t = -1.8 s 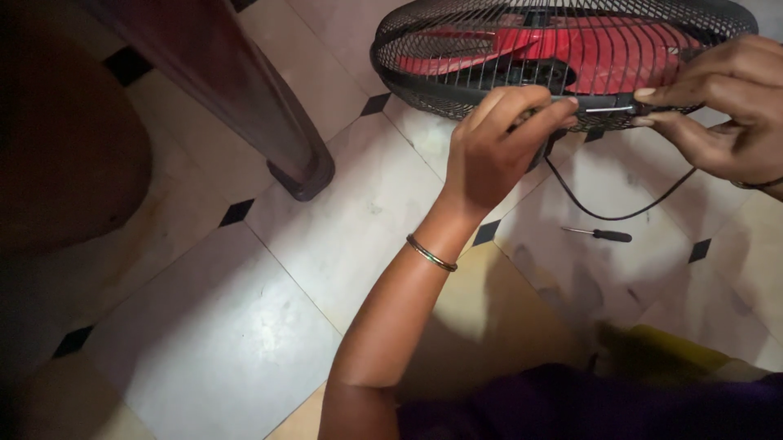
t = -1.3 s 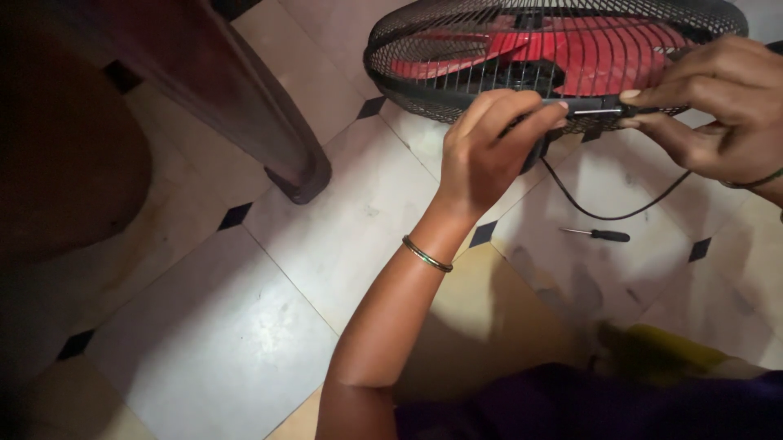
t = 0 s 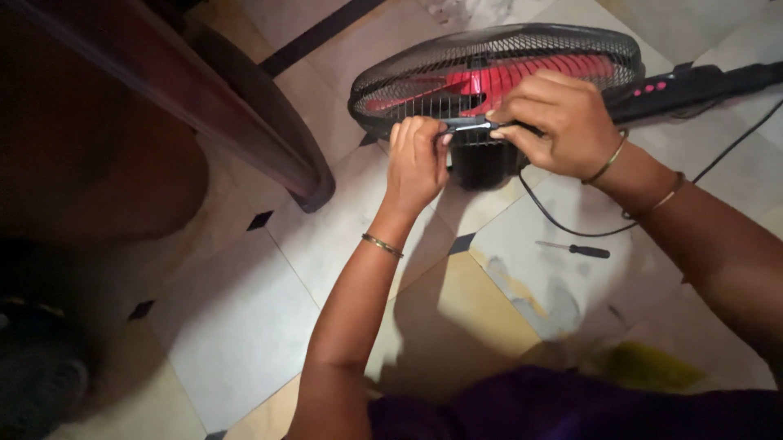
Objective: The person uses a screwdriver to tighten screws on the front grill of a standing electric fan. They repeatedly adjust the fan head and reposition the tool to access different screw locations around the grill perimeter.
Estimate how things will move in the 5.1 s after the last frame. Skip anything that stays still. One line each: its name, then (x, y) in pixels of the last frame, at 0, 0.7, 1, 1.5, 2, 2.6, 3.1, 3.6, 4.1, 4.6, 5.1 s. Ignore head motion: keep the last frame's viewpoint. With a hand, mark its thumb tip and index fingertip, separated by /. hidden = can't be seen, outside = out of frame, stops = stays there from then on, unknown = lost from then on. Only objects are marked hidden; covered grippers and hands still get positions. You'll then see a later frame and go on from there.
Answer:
left hand: (447, 135)/(439, 125) (451, 123)/(445, 122) (455, 116)/(450, 107) (460, 117)/(451, 112) (462, 131)/(451, 114) (444, 134)/(445, 121) (444, 129)/(449, 117) (441, 129)/(448, 117) (445, 130)/(452, 117) (442, 120)/(440, 118) (445, 127)/(444, 118)

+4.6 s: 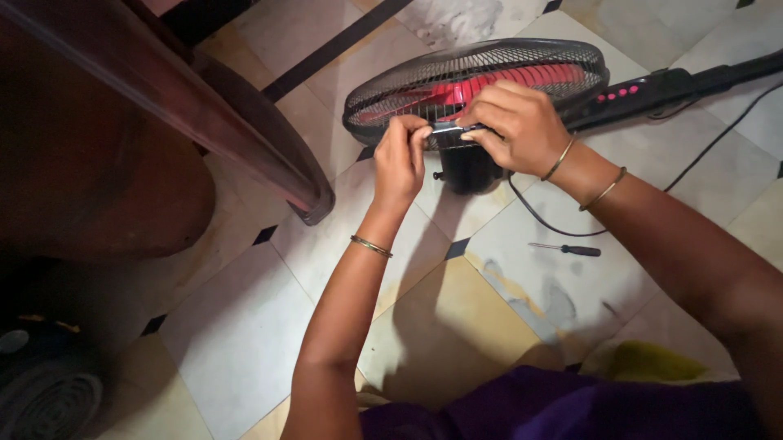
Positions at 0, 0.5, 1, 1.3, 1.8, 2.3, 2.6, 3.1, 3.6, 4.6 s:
left hand: (427, 130)/(424, 128) (429, 136)/(427, 128) (436, 135)/(430, 125) (436, 137)/(428, 127) (435, 135)/(428, 129) (432, 137)/(427, 128) (426, 141)/(427, 127) (416, 142)/(424, 126) stops

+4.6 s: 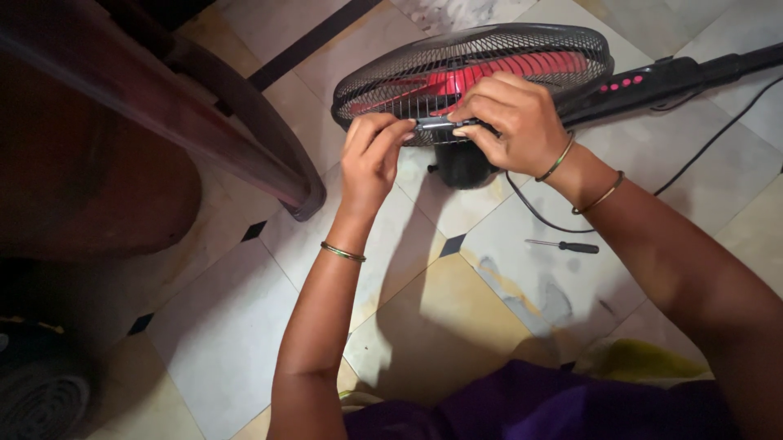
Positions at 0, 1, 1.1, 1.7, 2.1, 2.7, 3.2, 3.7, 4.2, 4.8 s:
black standing fan with red blades: (472, 87) (467, 90) (467, 90) (472, 92) (474, 91) (478, 85) (484, 85) (490, 83) (490, 85) (511, 89)
small screwdriver with silver shaft: (418, 127) (417, 129) (417, 130) (404, 124) (421, 111) (428, 97) (445, 111) (446, 118) (449, 116) hidden
left hand: (407, 135)/(409, 122) (409, 135)/(407, 125) (409, 136)/(407, 124) (421, 122)/(401, 125) (443, 119)/(442, 102) (443, 125)/(449, 101) (453, 133)/(480, 107) (450, 124)/(477, 110) (457, 127)/(486, 113) (435, 106)/(465, 102)
right hand: (460, 133)/(462, 119) (460, 134)/(460, 119) (459, 134)/(459, 119) (458, 133)/(462, 120) (457, 130)/(457, 117) (455, 133)/(455, 119) (457, 138)/(490, 83) (457, 139)/(488, 82) (464, 146)/(502, 102) (679, 270)/(685, 261)

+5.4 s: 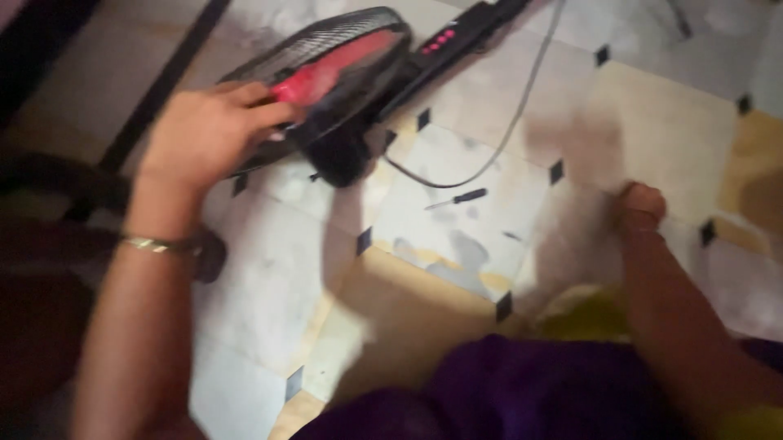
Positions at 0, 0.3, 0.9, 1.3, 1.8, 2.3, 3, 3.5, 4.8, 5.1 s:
black standing fan with red blades: (312, 92) (317, 92) (301, 100) (290, 98) (290, 95) (295, 96) stops
small screwdriver with silver shaft: hidden hidden hidden hidden hidden (283, 118) (285, 120) (282, 114) (288, 116) (304, 123)
tiny metal screw: hidden hidden hidden (342, 116) (323, 120) hidden hidden hidden hidden hidden
left hand: (273, 129)/(290, 115) (292, 129)/(301, 113) (285, 125)/(300, 116) (281, 126)/(293, 115) (282, 122)/(295, 111) (284, 122)/(297, 112) (287, 127)/(317, 102) (289, 135)/(311, 97) (296, 134)/(306, 103) (289, 127)/(314, 121)
right hand: (622, 195)/(626, 197) (618, 192)/(623, 199) (524, 158)/(527, 159) (354, 122)/(351, 112) (334, 122)/(335, 115) (355, 87)/(352, 86) (353, 93)/(350, 91) (352, 96)/(349, 94) stops

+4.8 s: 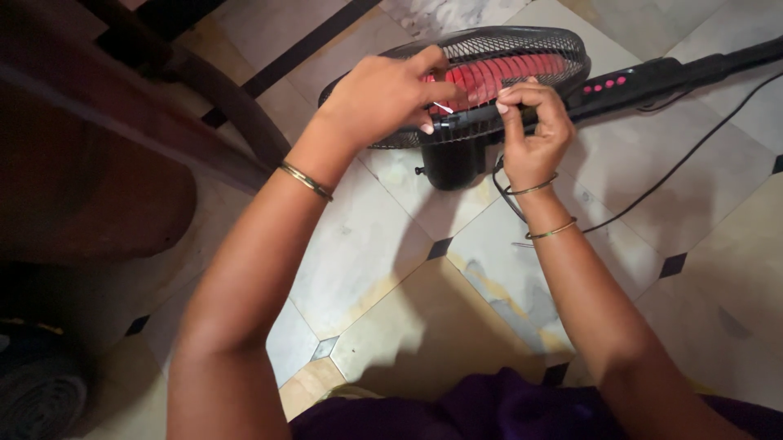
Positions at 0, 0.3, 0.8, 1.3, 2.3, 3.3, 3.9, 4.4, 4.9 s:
small screwdriver with silver shaft: (437, 104) (449, 117) (440, 113) (432, 109) (443, 98) stops
left hand: (434, 124)/(461, 98) (432, 115)/(461, 117) (434, 107)/(465, 109) (439, 118)/(470, 101) (432, 121)/(469, 100) stops
right hand: (503, 100)/(509, 100) (498, 100)/(504, 102) (501, 108)/(501, 109) (465, 137)/(471, 128) (465, 124)/(472, 115) (463, 123)/(471, 119) (466, 122)/(473, 119) (462, 139)/(463, 121) (464, 132)/(468, 123)

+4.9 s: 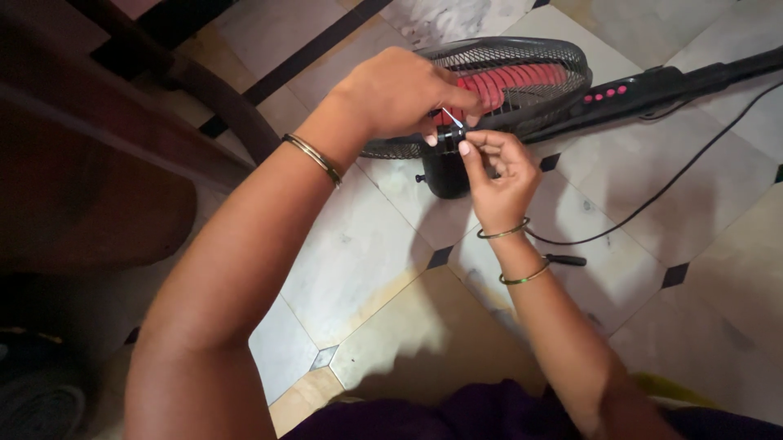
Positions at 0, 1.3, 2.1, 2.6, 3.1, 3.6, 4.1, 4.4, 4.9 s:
black standing fan with red blades: (458, 100) (460, 121) hidden hidden (444, 110) (468, 102) stops
left hand: (435, 133)/(471, 115) (452, 124)/(463, 123) unknown
right hand: (466, 143)/(471, 134) (466, 239)/(465, 233) (394, 357)/(367, 340) (398, 278)/(393, 273) (430, 223)/(428, 221) (487, 135)/(492, 127) (473, 136)/(479, 133) (472, 143)/(476, 133) (465, 145)/(471, 131)

